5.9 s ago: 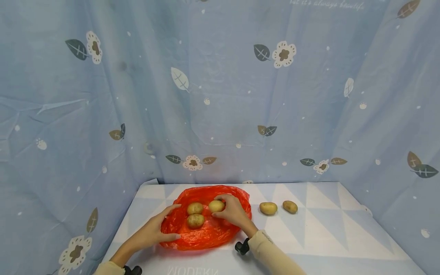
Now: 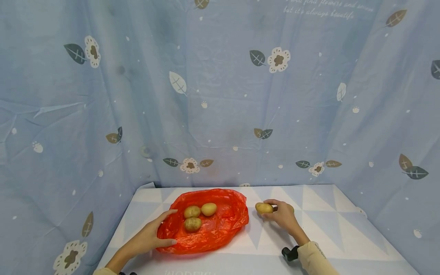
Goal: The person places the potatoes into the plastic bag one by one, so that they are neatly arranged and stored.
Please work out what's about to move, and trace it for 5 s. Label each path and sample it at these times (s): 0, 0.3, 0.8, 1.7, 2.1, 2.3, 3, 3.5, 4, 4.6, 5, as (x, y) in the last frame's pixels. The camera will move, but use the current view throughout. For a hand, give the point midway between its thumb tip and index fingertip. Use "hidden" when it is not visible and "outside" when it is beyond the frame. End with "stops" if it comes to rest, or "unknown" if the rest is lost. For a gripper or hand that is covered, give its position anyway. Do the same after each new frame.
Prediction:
oblong yellow potato: (264, 208) (262, 207) (257, 205) (244, 206) (238, 208) (234, 209) (220, 216) (214, 219) stops
right hand: (262, 210) (260, 208) (254, 207) (241, 208) (235, 211) (231, 212) (216, 217) (210, 221) (207, 223) (208, 222) (219, 215)

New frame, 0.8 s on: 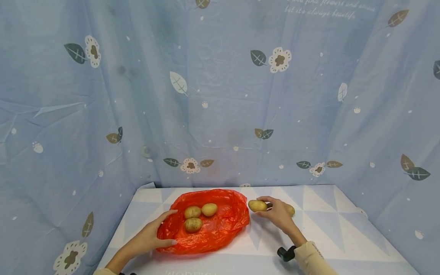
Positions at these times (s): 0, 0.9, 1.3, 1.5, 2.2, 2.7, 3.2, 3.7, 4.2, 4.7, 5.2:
oblong yellow potato: (258, 205) (245, 207) (239, 209) (235, 210) (220, 216) (214, 220) stops
right hand: (255, 207) (242, 209) (235, 211) (231, 212) (216, 217) (210, 221) (208, 223) (209, 222) (219, 215) (238, 209) (254, 207)

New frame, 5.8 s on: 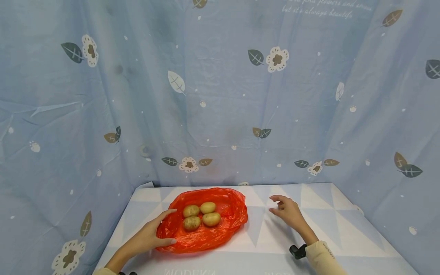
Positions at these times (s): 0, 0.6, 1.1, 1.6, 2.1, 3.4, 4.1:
brownish potato: (282, 205) (285, 206) (285, 207) (284, 207) (285, 207) (271, 206) (262, 205)
right hand: (268, 204) (280, 205) (281, 207) (281, 207) (281, 209) (267, 207) (259, 207)

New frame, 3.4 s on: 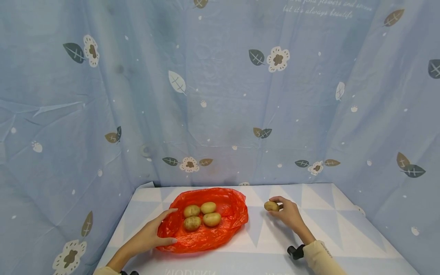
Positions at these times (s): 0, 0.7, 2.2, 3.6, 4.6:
brownish potato: (272, 206) (263, 205) (238, 204) (227, 208) (226, 209)
right hand: (268, 207) (259, 207) (234, 206) (222, 211) (228, 207)

